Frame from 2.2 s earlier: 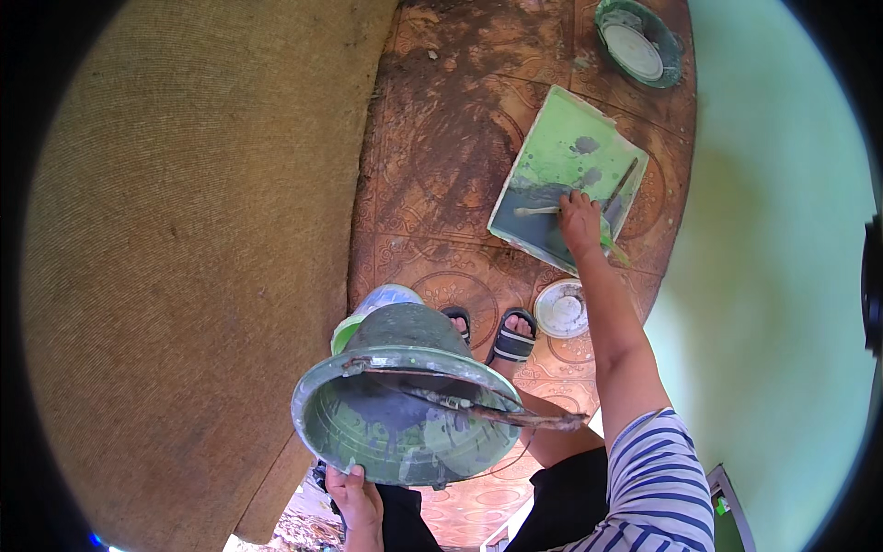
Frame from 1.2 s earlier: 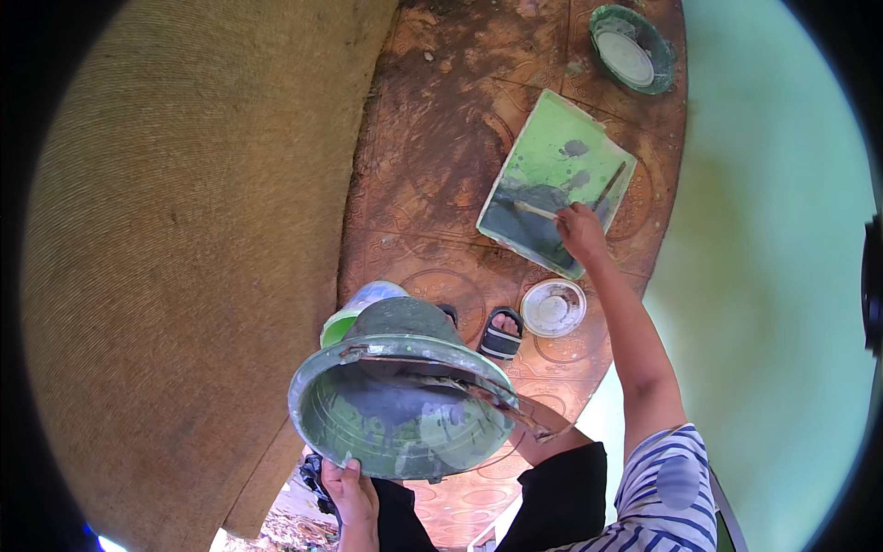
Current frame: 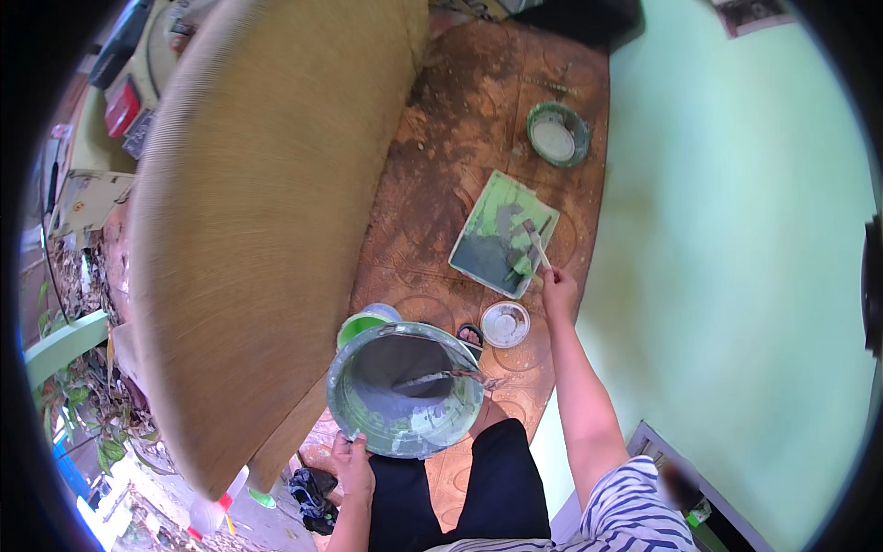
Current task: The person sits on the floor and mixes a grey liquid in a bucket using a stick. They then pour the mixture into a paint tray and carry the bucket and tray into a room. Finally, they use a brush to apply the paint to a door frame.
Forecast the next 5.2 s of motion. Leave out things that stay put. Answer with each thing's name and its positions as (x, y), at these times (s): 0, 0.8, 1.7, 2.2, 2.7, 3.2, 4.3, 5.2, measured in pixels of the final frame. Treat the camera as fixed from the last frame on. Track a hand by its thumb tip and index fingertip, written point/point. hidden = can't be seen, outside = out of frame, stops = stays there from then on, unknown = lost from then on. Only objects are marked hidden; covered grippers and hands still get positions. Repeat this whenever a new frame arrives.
green plastic bucket with stirring stick: (404, 389) (343, 507) (217, 533) (198, 522) (172, 501) (153, 467) (137, 459) (127, 461)
small paintbrush with pale handle: (538, 247) (548, 276) (200, 452) (125, 388) (85, 358) (77, 362) (86, 308) (67, 299)
left hand: (361, 434)/(359, 425) (328, 530)/(334, 529) outside (223, 548)/(224, 547) (188, 523)/(191, 520) (164, 484)/(166, 482) (127, 466)/(133, 465) (120, 468)/(127, 465)
right hand: (546, 267)/(545, 269) (559, 297)/(559, 307) (209, 455)/(212, 459) (127, 385)/(130, 388) (86, 354)/(89, 355) (73, 354)/(76, 355) (85, 312)/(84, 302) (75, 304)/(76, 299)

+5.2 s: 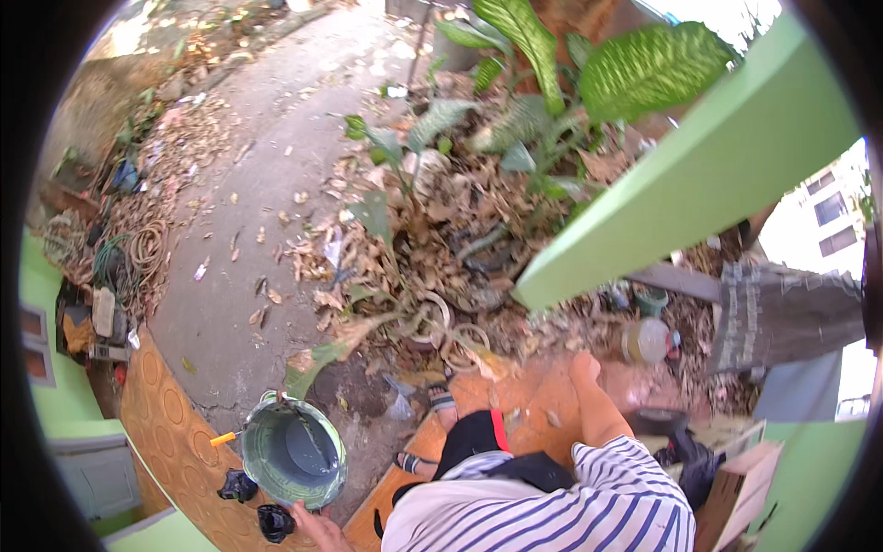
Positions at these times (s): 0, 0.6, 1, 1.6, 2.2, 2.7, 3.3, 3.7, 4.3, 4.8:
green plastic bucket with stirring stick: (292, 451) (311, 405) (351, 395) (390, 372) (425, 359) (453, 369) (480, 344) (480, 350) (484, 348) (488, 349)
small paintbrush with pale handle: (596, 373) (630, 383) (665, 390) (629, 373) (632, 376) (681, 269) (651, 306) (649, 327) (655, 297) (656, 317)
left hand: (293, 505)/(296, 499) (289, 447)/(291, 442) (326, 434)/(326, 428) (367, 413)/(368, 407) (409, 398)/(401, 392) (452, 410)/(444, 411) (482, 387)/(473, 388) (481, 389)/(472, 390) (488, 391)/(478, 392) (494, 387)/(481, 389)
right hand: (577, 356)/(580, 358) (632, 402)/(629, 394) (665, 405)/(666, 396) (633, 386)/(630, 385) (639, 387)/(634, 388) (684, 292)/(682, 292) (656, 318)/(653, 322) (652, 329)/(649, 334) (657, 301)/(653, 304) (660, 321)/(657, 325)

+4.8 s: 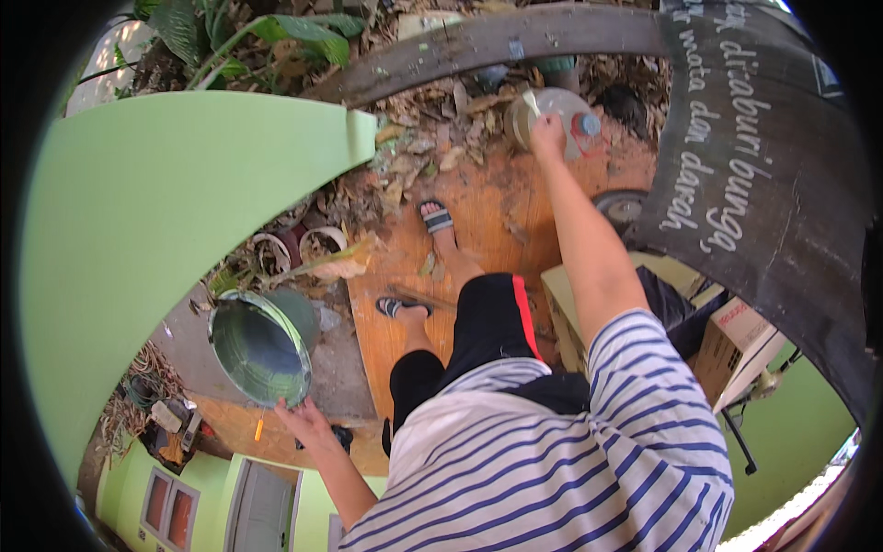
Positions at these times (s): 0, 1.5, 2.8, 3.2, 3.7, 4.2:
green plastic bucket with stirring stick: (262, 348) (279, 335) (339, 317) (401, 298) (377, 316) (383, 310)
small paintbrush with pale handle: (533, 105) (567, 209) (631, 333) (664, 342) (681, 330) (658, 333)
left hand: (276, 397)/(281, 386) (284, 382)/(287, 370) (310, 367)/(310, 352) (355, 355)/(354, 340) (348, 375)/(344, 364) (349, 371)/(347, 359)
right hand: (542, 112)/(543, 116) (571, 219)/(573, 216) (630, 346)/(627, 341) (676, 349)/(671, 347) (687, 329)/(682, 332) (646, 333)/(649, 332)

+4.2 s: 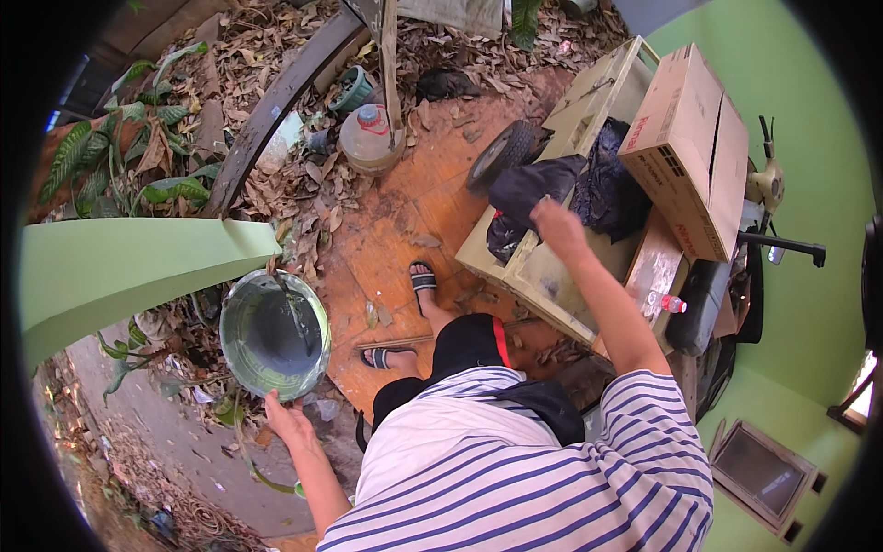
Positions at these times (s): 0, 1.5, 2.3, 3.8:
green plastic bucket with stirring stick: (275, 335) (274, 350) (274, 348) (272, 361)
small paintbrush with pale handle: (544, 203) (523, 203) (541, 205) hidden
left hand: (268, 395)/(269, 389) (274, 408)/(275, 403) (272, 408)/(274, 402) (280, 417)/(280, 411)
right hand: (531, 213)/(534, 210) (524, 196)/(532, 198) (549, 179)/(557, 186) (521, 192)/(529, 191)

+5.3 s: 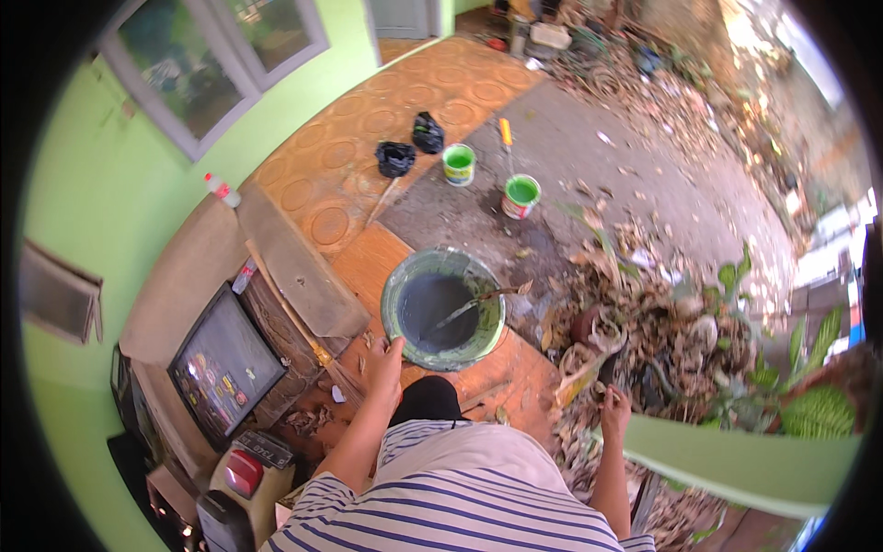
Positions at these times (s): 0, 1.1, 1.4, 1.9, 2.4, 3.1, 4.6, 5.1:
green plastic bucket with stirring stick: (443, 309) (303, 200) (282, 169) (281, 122) (281, 85) (326, 43) outside outside
small paintbrush with pale handle: (602, 389) (453, 167) (432, 145) (422, 133) hidden hidden (482, 21) (463, 6)
left hand: (405, 334)/(407, 333) (287, 238)/(290, 242) (269, 199)/(272, 202) (266, 144)/(268, 146) (261, 100)/(262, 103) (307, 50)/(306, 53) outside outside
right hand: (614, 391)/(617, 389) (454, 165)/(456, 164) (432, 141)/(430, 145) (419, 124)/(420, 128) (411, 121)/(414, 129) (421, 77)/(424, 81) (482, 19)/(483, 22) (464, 3)/(464, 7)

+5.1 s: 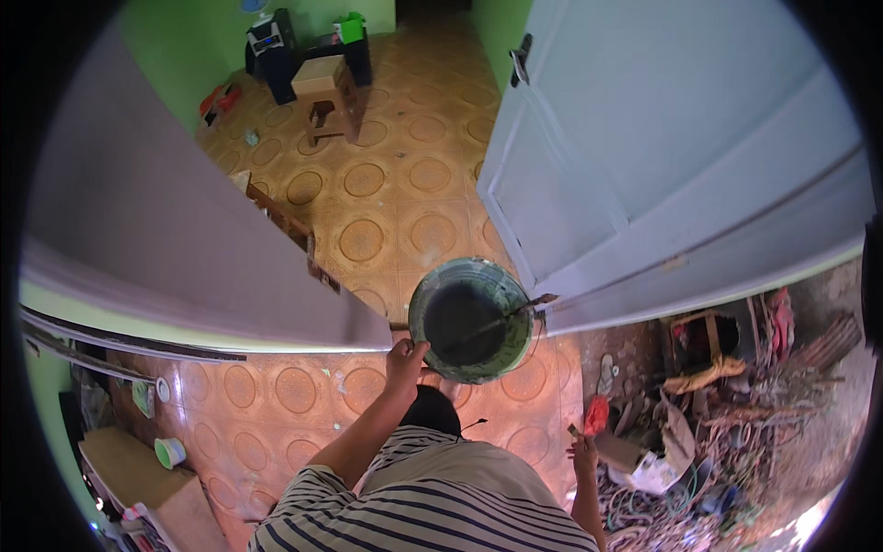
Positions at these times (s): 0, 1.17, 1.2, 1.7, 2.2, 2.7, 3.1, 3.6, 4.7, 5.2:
green plastic bucket with stirring stick: (470, 320) (425, 201) (427, 196) (418, 127) (389, 98) (368, 86) (382, 79) (392, 83) (385, 77) (399, 95)
small paintbrush with pale handle: (575, 433) (534, 209) (534, 202) (481, 128) hidden hidden hidden hidden hidden hidden
flat brown cardboard box: (319, 75) (319, 75) (319, 75) (319, 75) (319, 75) (319, 75) (319, 75) (323, 81) (287, 82) (278, 102)
left hand: (426, 341)/(423, 348) (401, 242)/(402, 248) (403, 236)/(404, 242) (393, 156)/(396, 161) (367, 118)/(370, 121) (336, 96)/(342, 103) (321, 100)/(324, 111) (322, 101)/(324, 116) (276, 113)/(280, 113) (270, 127)/(274, 128)
right hand: (581, 435)/(577, 432) (548, 211)/(541, 215) (547, 206)/(539, 209) (484, 128)/(479, 138) (431, 93)/(432, 96) (405, 86)/(404, 88) (407, 74)/(409, 77) (399, 77)/(401, 80) (389, 73)/(391, 77) (391, 87)/(396, 94)

